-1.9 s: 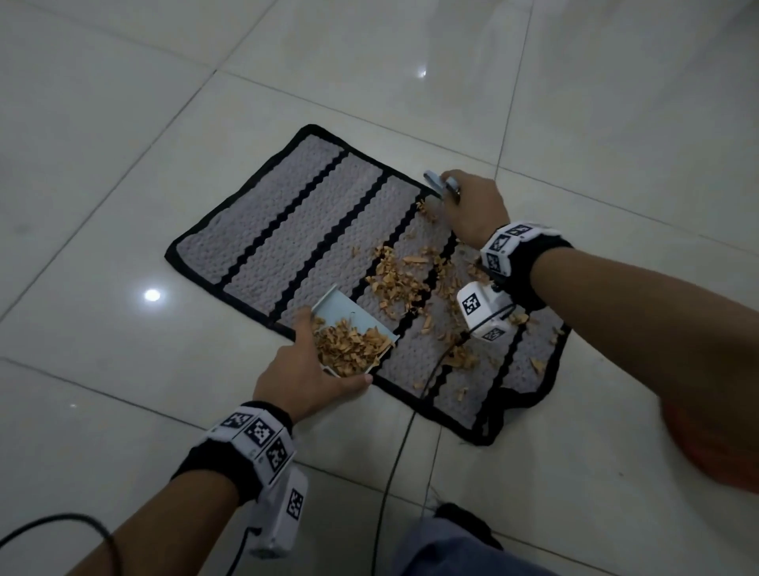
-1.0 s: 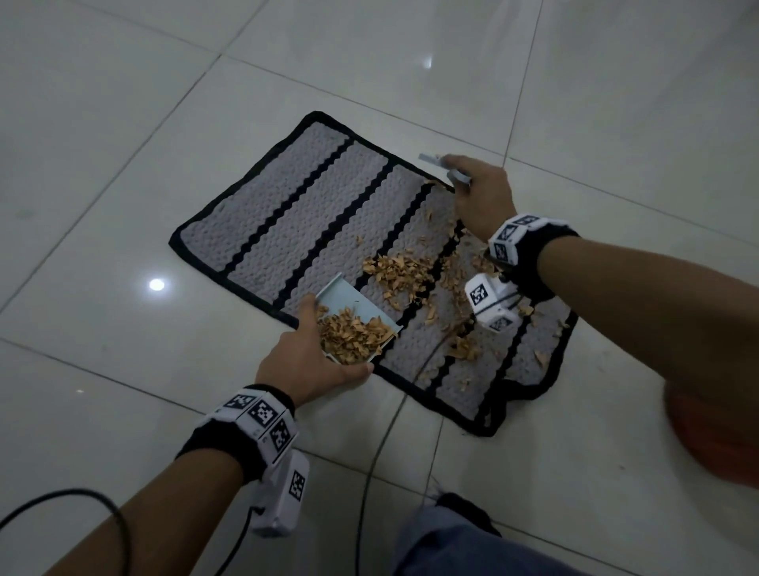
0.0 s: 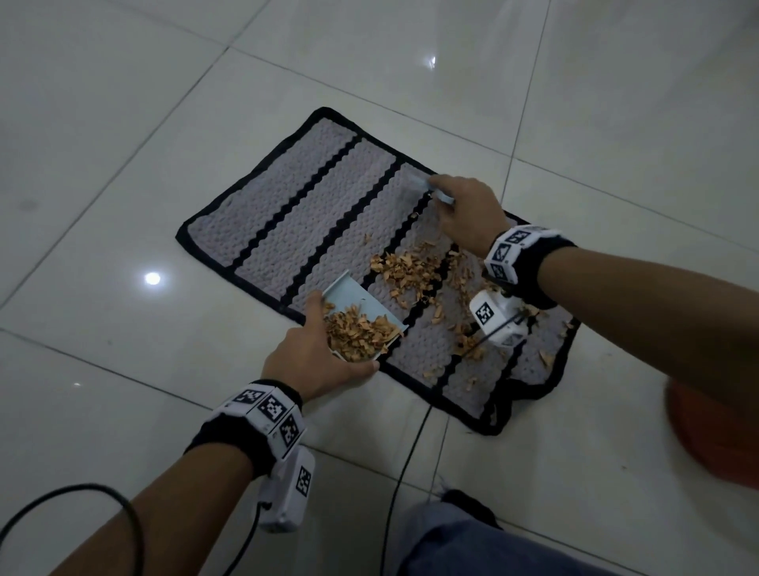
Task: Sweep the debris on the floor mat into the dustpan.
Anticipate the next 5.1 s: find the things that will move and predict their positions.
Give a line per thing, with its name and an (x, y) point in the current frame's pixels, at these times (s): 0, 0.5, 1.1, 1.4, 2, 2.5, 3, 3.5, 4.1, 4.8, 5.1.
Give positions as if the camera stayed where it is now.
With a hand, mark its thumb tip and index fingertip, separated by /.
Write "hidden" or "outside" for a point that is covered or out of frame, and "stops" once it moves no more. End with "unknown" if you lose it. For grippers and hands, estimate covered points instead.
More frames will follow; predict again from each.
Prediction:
small light blue dustpan: (359, 318) (361, 317) (359, 318) (359, 319) (362, 314) (360, 305) (366, 297) (370, 299) (369, 297) (365, 300) (367, 293)
small light blue hand brush: (423, 190) (443, 223) (416, 260) (415, 194) (427, 248) (446, 242) (387, 271) (386, 269) (390, 253) (376, 265) (421, 249)
left hand: (379, 364)/(323, 292) (382, 362)/(324, 290) (381, 362)/(323, 290) (381, 362)/(320, 292) (384, 357)/(326, 288) (373, 351)/(330, 266) (386, 344)/(345, 265) (387, 346)/(340, 285) (384, 342)/(329, 282) (384, 339)/(333, 282) (381, 338)/(327, 270)
right hand: (441, 202)/(431, 187) (465, 238)/(452, 220) (427, 266)/(420, 259) (431, 199)/(424, 189) (449, 245)/(431, 239) (441, 244)/(449, 261) (391, 282)/(390, 278) (403, 274)/(396, 267) (406, 261)/(394, 249) (392, 267)/(381, 256) (427, 235)/(434, 250)

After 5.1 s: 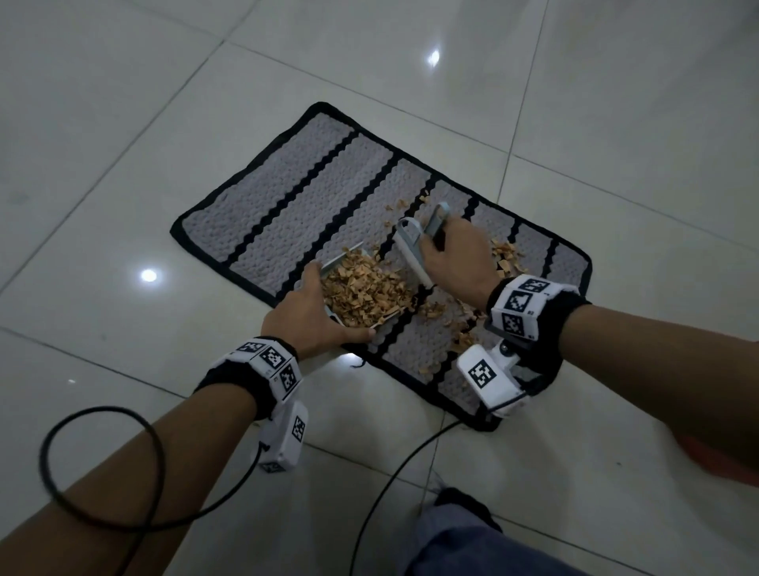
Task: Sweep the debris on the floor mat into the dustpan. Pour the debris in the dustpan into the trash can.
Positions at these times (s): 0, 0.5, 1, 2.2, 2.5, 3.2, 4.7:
small light blue dustpan: (363, 289) (368, 284) (415, 217) outside outside outside outside
small light blue hand brush: (417, 245) (392, 244) (479, 176) outside outside outside outside
left hand: (377, 333)/(323, 266) (383, 330)/(337, 267) (418, 275)/(389, 185) outside outside outside outside
right hand: (424, 230)/(431, 246) (397, 237)/(407, 257) (486, 149)/(494, 185) outside outside outside outside

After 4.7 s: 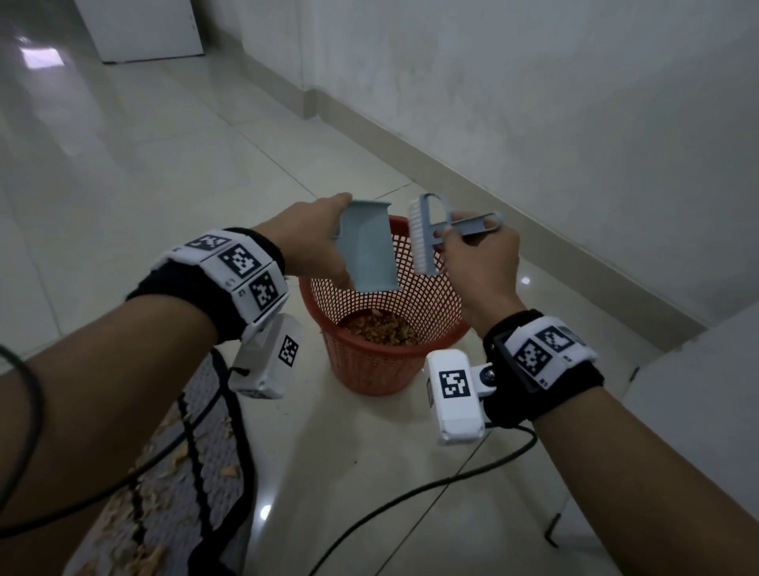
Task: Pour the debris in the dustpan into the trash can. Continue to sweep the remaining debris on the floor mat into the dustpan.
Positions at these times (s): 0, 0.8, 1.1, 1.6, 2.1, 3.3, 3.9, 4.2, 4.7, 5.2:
small light blue dustpan: (366, 245) outside outside outside outside outside outside outside outside outside
small light blue hand brush: (436, 232) outside outside outside outside (156, 487) (197, 463) (140, 463) (197, 393) (105, 493)
left hand: (352, 283)/(345, 194) outside outside outside outside outside outside outside outside outside
right hand: (436, 224)/(433, 224) outside outside outside outside (146, 478)/(160, 470) (185, 460)/(199, 442) (135, 454)/(140, 451) (196, 389)/(202, 379) (118, 504)/(98, 487)

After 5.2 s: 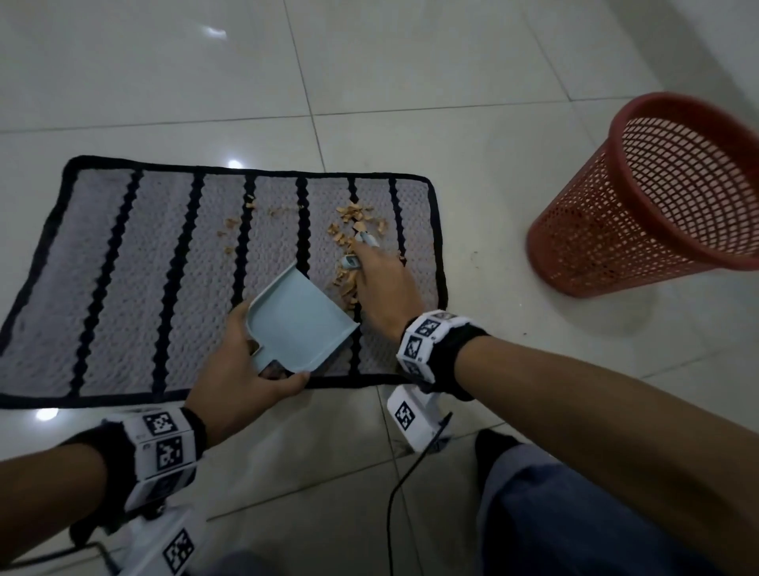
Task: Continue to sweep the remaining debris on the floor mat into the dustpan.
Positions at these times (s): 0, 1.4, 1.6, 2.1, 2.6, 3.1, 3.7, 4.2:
small light blue dustpan: (299, 321) (225, 338) (193, 327) (193, 310) (185, 302) (205, 284) (212, 306) (183, 340)
small light blue hand brush: (359, 252) (308, 255) (242, 218) (271, 231) (235, 207) (294, 216) (326, 247) (252, 278)
left hand: (307, 378)/(269, 304) (241, 391)/(187, 331) (215, 373)/(151, 322) (217, 350)/(156, 301) (209, 340)/(144, 292) (220, 310)/(168, 276) (209, 331)/(166, 285) (178, 355)/(138, 319)
right hand: (368, 264)/(353, 245) (298, 220)/(306, 228) (250, 196)/(264, 200) (285, 212)/(295, 216) (246, 180)/(259, 185) (310, 194)/(323, 201) (329, 220)/(347, 227) (257, 254)/(270, 259)

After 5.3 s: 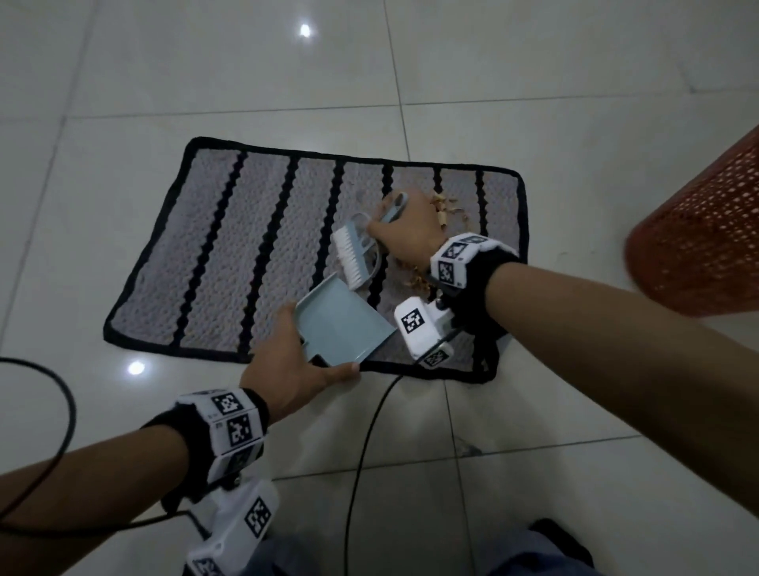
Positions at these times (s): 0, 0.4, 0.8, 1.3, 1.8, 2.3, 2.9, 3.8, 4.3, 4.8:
small light blue dustpan: (340, 323) (381, 316) (399, 315) (396, 311) (401, 304) (398, 303) (398, 304) (399, 306) (400, 308) (390, 307)
small light blue hand brush: (361, 249) (463, 190) (436, 181) (420, 268) (452, 232) (474, 274) (475, 263) (468, 220) (453, 192) (404, 273)
left hand: (359, 364)/(310, 305) (393, 361)/(349, 300) (425, 349)/(357, 306) (423, 347)/(369, 309) (421, 343)/(368, 293) (415, 345)/(365, 293) (418, 347)/(363, 293) (418, 346)/(365, 295) stops
right hand: (371, 224)/(378, 231) (473, 170)/(477, 172) (450, 185)/(444, 189) (431, 273)/(440, 286) (461, 231)/(456, 225) (473, 270)/(468, 270) (474, 260)/(469, 258) (458, 199)/(459, 205) (455, 190)/(449, 194) (417, 297)/(401, 274)

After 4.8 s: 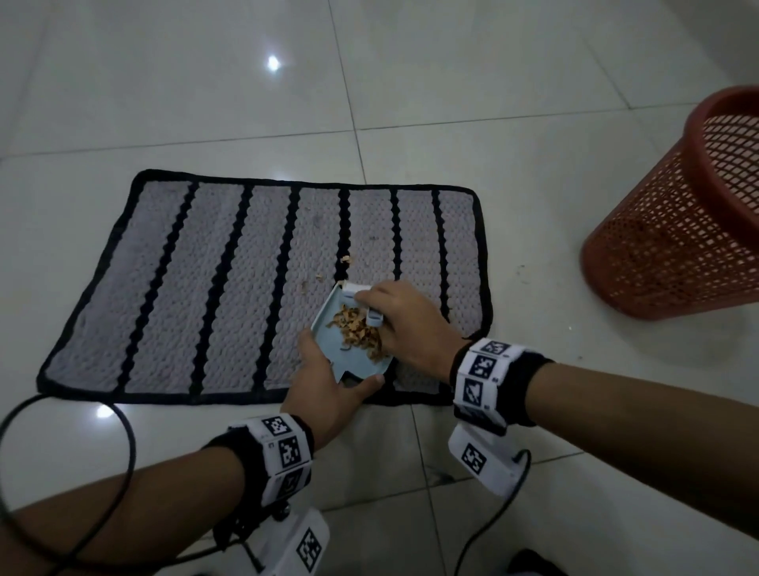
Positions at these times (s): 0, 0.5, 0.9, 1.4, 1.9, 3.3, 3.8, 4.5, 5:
small light blue dustpan: (350, 334) (353, 338) (335, 352) (332, 343) (326, 341) (311, 338) (288, 347) (287, 331) (283, 331)
small light blue hand brush: (362, 298) (352, 266) (303, 275) (349, 304) (393, 245) (339, 286) (326, 281) (419, 292) (310, 315)
left hand: (380, 375)/(326, 328) (376, 379)/(316, 328) (361, 393)/(287, 341) (350, 386)/(291, 328) (338, 388)/(293, 328) (330, 389)/(274, 328) (296, 403)/(255, 323) (274, 388)/(265, 287) (277, 383)/(267, 288)
right hand: (377, 321)/(359, 299) (354, 272)/(350, 262) (326, 271)/(312, 265) (363, 309)/(350, 299) (393, 230)/(408, 258) (345, 265)/(343, 269) (339, 281)/(335, 277) (415, 268)/(427, 297) (309, 323)/(313, 326)

